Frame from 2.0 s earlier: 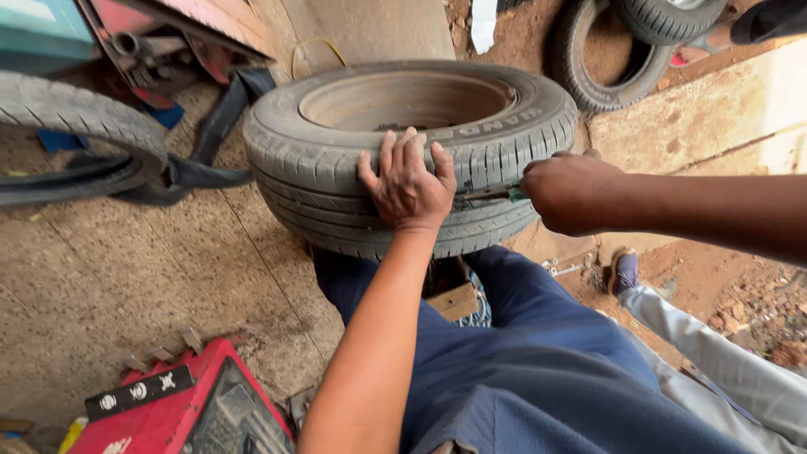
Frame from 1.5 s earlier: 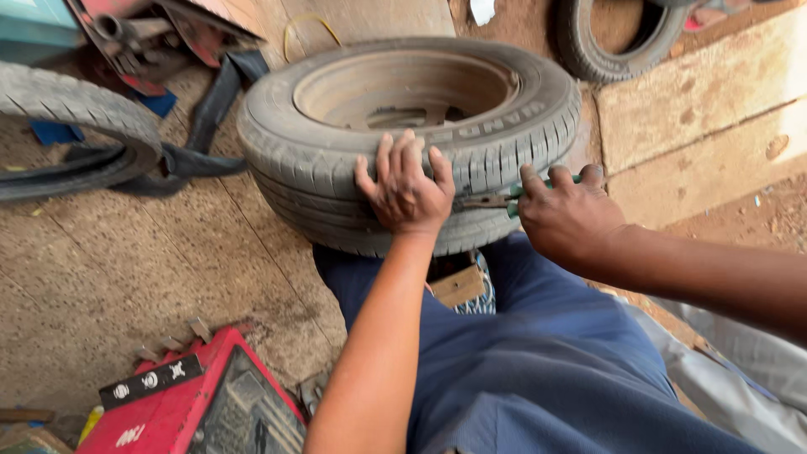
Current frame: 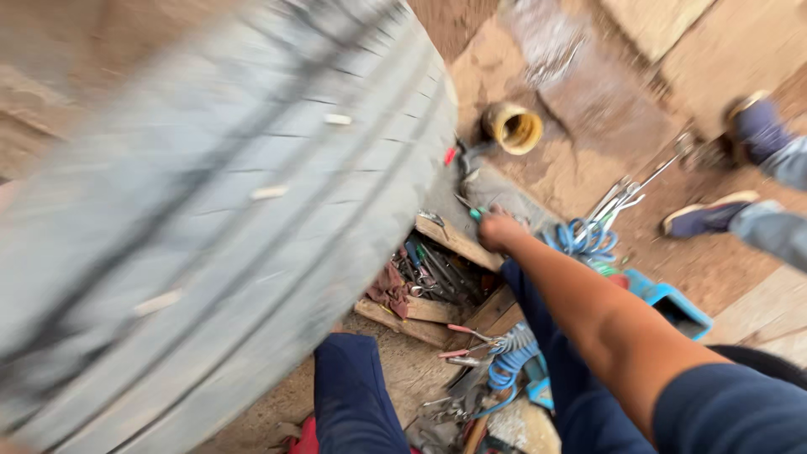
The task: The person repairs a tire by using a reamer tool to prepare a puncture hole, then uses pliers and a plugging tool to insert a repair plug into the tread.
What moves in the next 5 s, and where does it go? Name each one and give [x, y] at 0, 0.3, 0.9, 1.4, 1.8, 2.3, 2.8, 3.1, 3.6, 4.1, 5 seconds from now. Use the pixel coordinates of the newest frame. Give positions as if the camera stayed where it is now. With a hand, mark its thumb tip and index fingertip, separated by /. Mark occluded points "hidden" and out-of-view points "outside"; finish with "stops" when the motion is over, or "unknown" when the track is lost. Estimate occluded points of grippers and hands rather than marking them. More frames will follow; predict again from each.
gray car tire on steel rim: [214, 227] [274, 135] [325, 138] [383, 103] [332, 112] [301, 149] [292, 139] [284, 156] [284, 151] [285, 148] [272, 123]
green-handled pliers: [474, 213] [490, 168] stops
gray T-handle reamer: [465, 156] [481, 158] [525, 164] [667, 183] [434, 160] [327, 21] [347, 128] [228, 138] [280, 67] outside [352, 17]
left hand: [193, 184]/[184, 176] [202, 133]/[198, 132] [134, 70]/[149, 85] [185, 59]/[197, 84] [152, 73]/[166, 91] [150, 72]/[171, 96] [152, 78]/[172, 98] [167, 79]/[196, 98] [127, 77]/[178, 96] [117, 91]/[162, 100] [125, 91]/[165, 107]
right hand: [483, 235]/[487, 231] [471, 198]/[472, 184] [515, 175]/[523, 146] [615, 196]/[617, 136] [404, 199]/[398, 149] [304, 109]/[320, 69] [337, 190]/[339, 155] [253, 148]/[297, 123] [288, 123]/[328, 85] [287, 76]/[318, 64] [323, 112]/[345, 91]

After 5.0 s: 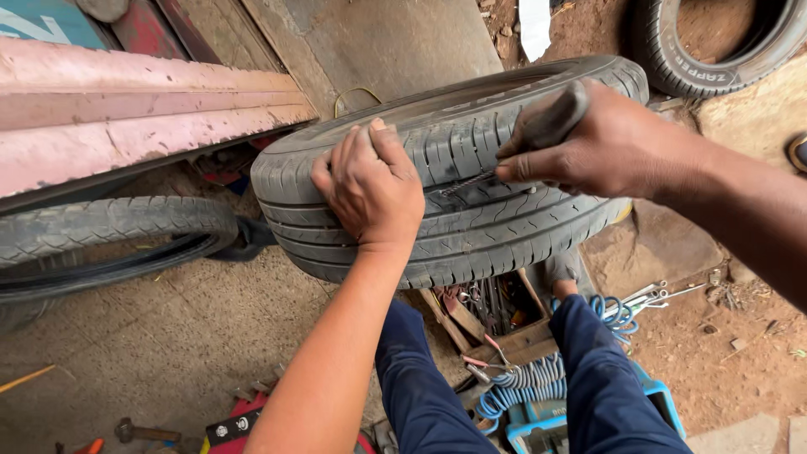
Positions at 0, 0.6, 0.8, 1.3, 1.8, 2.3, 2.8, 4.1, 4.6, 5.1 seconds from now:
gray car tire on steel rim: [448, 174] [472, 169] [460, 171] [462, 177] [453, 179] [477, 166] [467, 194] [469, 172] [475, 170] [480, 170]
gray T-handle reamer: [527, 137] [544, 199] [461, 192] [501, 256] [527, 140] [560, 163] [469, 156] [556, 123] [556, 122] [539, 115]
left hand: [382, 128]/[386, 142] [378, 128]/[385, 126] [385, 126]/[393, 131] [400, 114]/[400, 129] [396, 110]/[399, 127] [394, 111]/[395, 125] [402, 121]/[401, 127] [401, 109]/[401, 126] [400, 112]/[400, 129] [397, 119]/[400, 124]
right hand: [499, 180]/[508, 173] [507, 215]/[520, 201] [481, 209]/[483, 197] [502, 252]/[507, 238] [508, 175]/[523, 159] [527, 186]/[527, 176] [485, 185]/[522, 172] [523, 157]/[528, 158] [526, 157]/[537, 162] [510, 156]/[515, 154]

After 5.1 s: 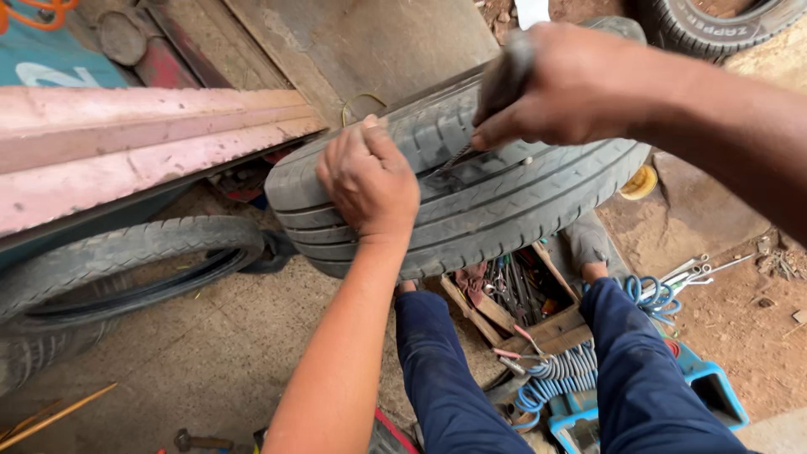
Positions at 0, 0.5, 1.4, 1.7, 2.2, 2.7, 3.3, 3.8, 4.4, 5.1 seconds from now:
gray car tire on steel rim: [456, 158] [438, 166] [423, 152] [429, 145] [442, 146] [434, 161] [453, 155] [446, 158] [453, 151] [444, 173]
gray T-handle reamer: [496, 98] [449, 102] [459, 114] [480, 91] [500, 140] [464, 240] [516, 169] [487, 124] [506, 102] [448, 100]
left hand: [367, 121]/[375, 124] [370, 129]/[374, 135] [363, 131]/[367, 132] [362, 124]/[369, 125] [357, 128]/[367, 125] [364, 124]/[366, 126] [358, 116]/[365, 122] [364, 120]/[369, 133] [366, 122]/[371, 128] [370, 133]/[372, 140]
right hand: [472, 142]/[479, 139] [452, 139]/[476, 120] [447, 163]/[466, 138] [460, 137]/[470, 135] [470, 179]/[481, 167] [467, 240]/[461, 209] [484, 185]/[509, 175] [456, 161]/[471, 144] [479, 150]/[491, 143] [446, 149]/[469, 141]

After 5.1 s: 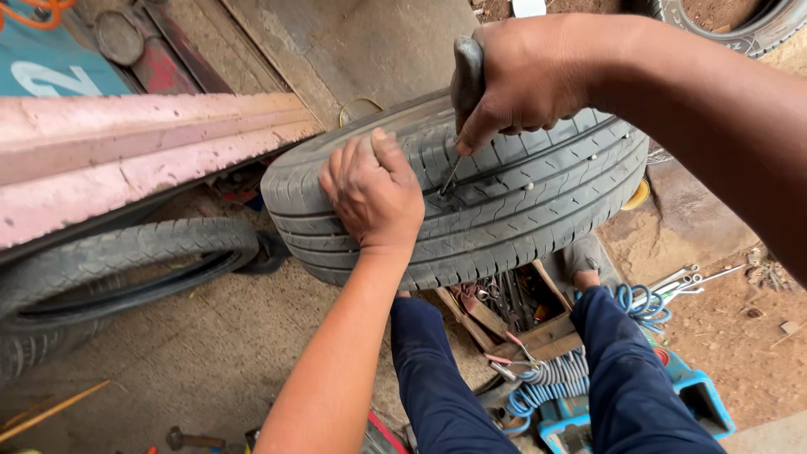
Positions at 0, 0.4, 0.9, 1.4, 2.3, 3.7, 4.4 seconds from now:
gray car tire on steel rim: [456, 179] [459, 180] [463, 178] [464, 179] [472, 152] [403, 190] [440, 174]
gray T-handle reamer: [464, 107] [463, 100] [466, 96] [451, 112] [559, 220] [532, 146] [503, 248]
right hand: [460, 159]/[484, 149] [459, 149]/[476, 140] [459, 143]/[493, 135] [447, 152]/[488, 134] [528, 231]/[534, 203] [498, 183]/[517, 177] [472, 241]/[486, 227]

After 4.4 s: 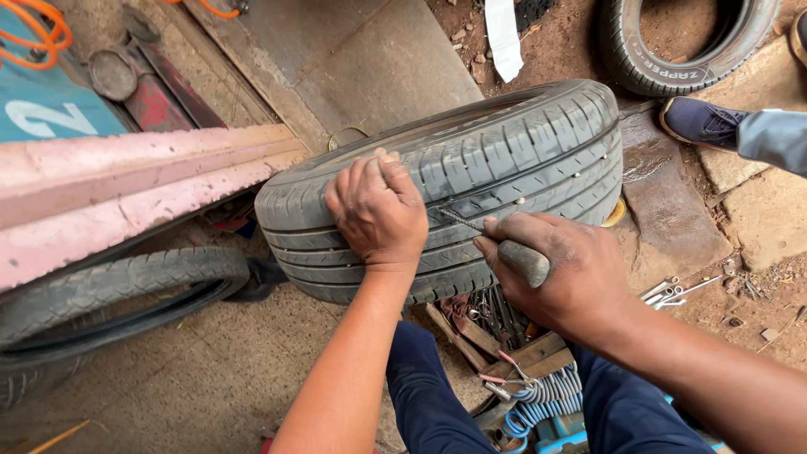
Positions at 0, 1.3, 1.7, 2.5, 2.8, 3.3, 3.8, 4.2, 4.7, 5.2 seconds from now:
gray car tire on steel rim: [441, 189] [446, 183] [465, 174] [451, 168] [457, 166] [468, 161] [475, 164] [469, 170] [480, 164] [465, 170]
gray T-handle reamer: [507, 251] [482, 130] [482, 128] [490, 142] [483, 171] [523, 166] [499, 204] [505, 243] [540, 221] [531, 152]
left hand: [390, 155]/[388, 159] [388, 158]/[392, 158] [384, 155]/[389, 152] [402, 156]/[404, 160] [393, 156]/[393, 156] [391, 156]/[394, 154] [392, 149]/[392, 151] [397, 137]/[393, 140] [391, 136]/[391, 142] [391, 138]/[391, 147]
right hand: [477, 246]/[490, 232] [468, 180]/[486, 160] [464, 171]/[481, 157] [479, 182]/[499, 162] [482, 197]/[497, 183] [495, 198]/[507, 188] [495, 214]/[492, 192] [505, 253]/[500, 218] [503, 220]/[522, 208] [501, 185]/[519, 175]

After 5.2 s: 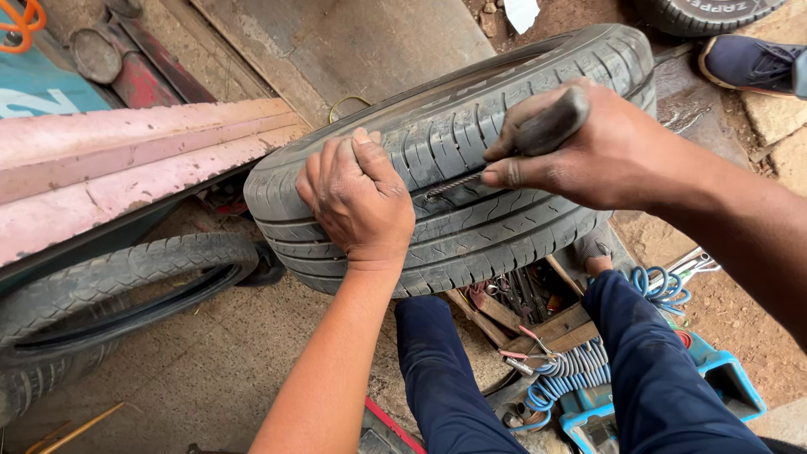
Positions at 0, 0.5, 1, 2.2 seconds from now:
gray car tire on steel rim: [451, 164] [450, 159] [432, 175] [460, 170]
gray T-handle reamer: [522, 144] [425, 179] [415, 119] [521, 241]
left hand: [363, 137]/[368, 142] [364, 144]/[368, 138] [368, 148]/[373, 151] [444, 231]/[415, 183]
right hand: [487, 186]/[510, 169] [456, 195]/[474, 184] [425, 170]/[447, 132] [497, 257]/[511, 229]

